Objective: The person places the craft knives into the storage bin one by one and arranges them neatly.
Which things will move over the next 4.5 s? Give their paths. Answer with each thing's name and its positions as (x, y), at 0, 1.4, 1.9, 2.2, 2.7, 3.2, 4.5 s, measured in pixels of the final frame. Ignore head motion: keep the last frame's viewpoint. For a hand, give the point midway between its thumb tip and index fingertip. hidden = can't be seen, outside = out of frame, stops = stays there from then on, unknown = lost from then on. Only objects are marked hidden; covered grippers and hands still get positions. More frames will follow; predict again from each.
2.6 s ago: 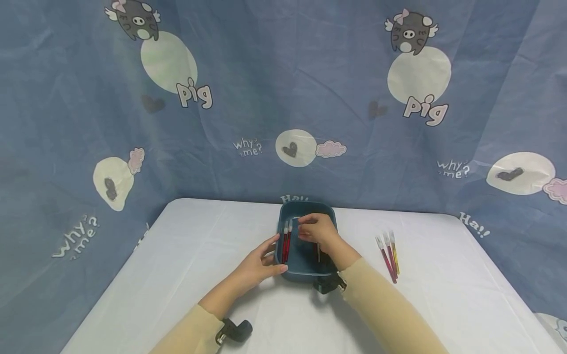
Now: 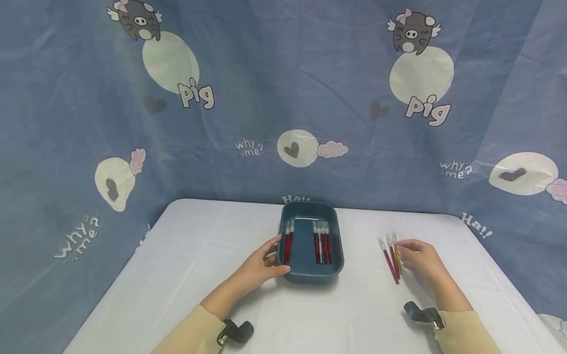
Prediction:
yellow craft knife: (397, 254) (399, 255) (399, 255) (399, 255) (398, 254) (398, 253) (362, 235)
right hand: (388, 246) (384, 251) (385, 251) (386, 250) (388, 250) (385, 247) (351, 227)

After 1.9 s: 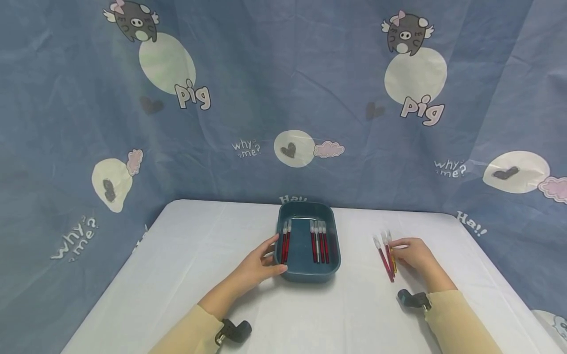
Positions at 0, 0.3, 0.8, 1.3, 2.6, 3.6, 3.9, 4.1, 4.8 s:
yellow craft knife: (393, 253) (393, 253) (393, 251) (393, 250) (357, 231) (320, 229) (310, 231) (306, 230) (298, 236)
right hand: (381, 250) (382, 249) (384, 248) (382, 245) (347, 226) (312, 225) (301, 227) (298, 227) (290, 232)

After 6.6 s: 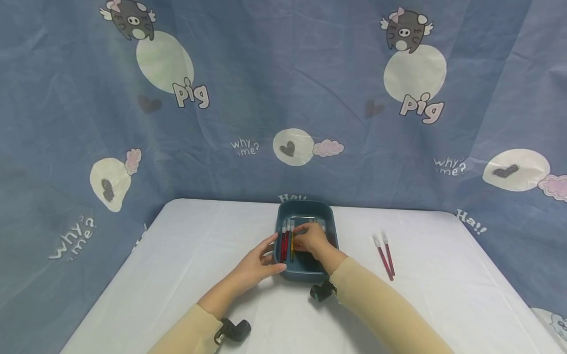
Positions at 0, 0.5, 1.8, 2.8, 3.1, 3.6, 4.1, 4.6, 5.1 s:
right hand: (286, 235) (286, 236) (309, 227) (359, 229) (370, 235) (377, 245) stops

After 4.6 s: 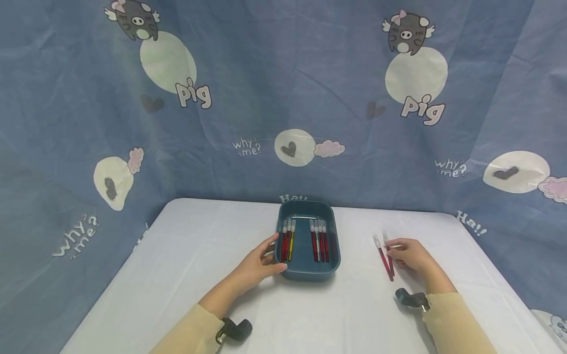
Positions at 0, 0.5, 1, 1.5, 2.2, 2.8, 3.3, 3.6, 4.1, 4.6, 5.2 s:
red craft knife: (390, 256) (389, 253) (390, 254) (391, 251) (384, 245) (369, 237) (354, 235) (341, 233) (326, 231) (312, 230) (304, 234)
right hand: (377, 249) (376, 248) (379, 247) (382, 246) (371, 238) (358, 229) (344, 227) (331, 226) (317, 226) (302, 225) (294, 230)

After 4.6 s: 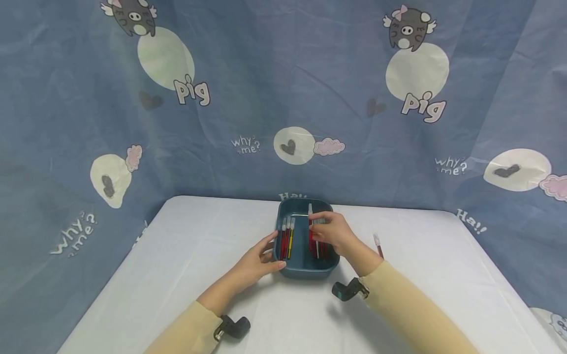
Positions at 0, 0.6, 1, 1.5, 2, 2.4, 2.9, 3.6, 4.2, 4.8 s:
red craft knife: (311, 228) (303, 232) (298, 235) (297, 237) stops
right hand: (301, 223) (293, 228) (289, 230) (287, 233) (286, 234) (286, 235) (287, 233) (298, 222) (325, 221) (351, 234)

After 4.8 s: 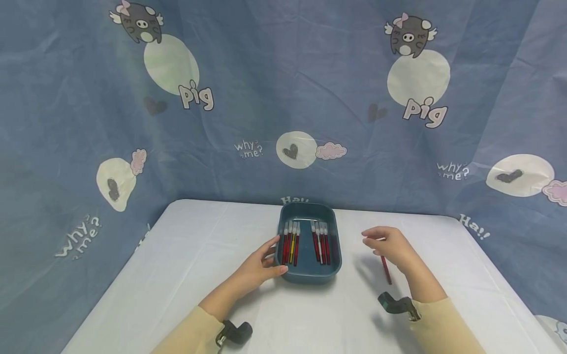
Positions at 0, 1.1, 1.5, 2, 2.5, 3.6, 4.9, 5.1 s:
red craft knife: (384, 265) (384, 265) (384, 261) (384, 260) (385, 259) (380, 248) (336, 233) (329, 231)
right hand: (354, 238) (371, 255) (371, 255) (371, 255) (372, 253) (367, 241) (326, 224) (318, 223)

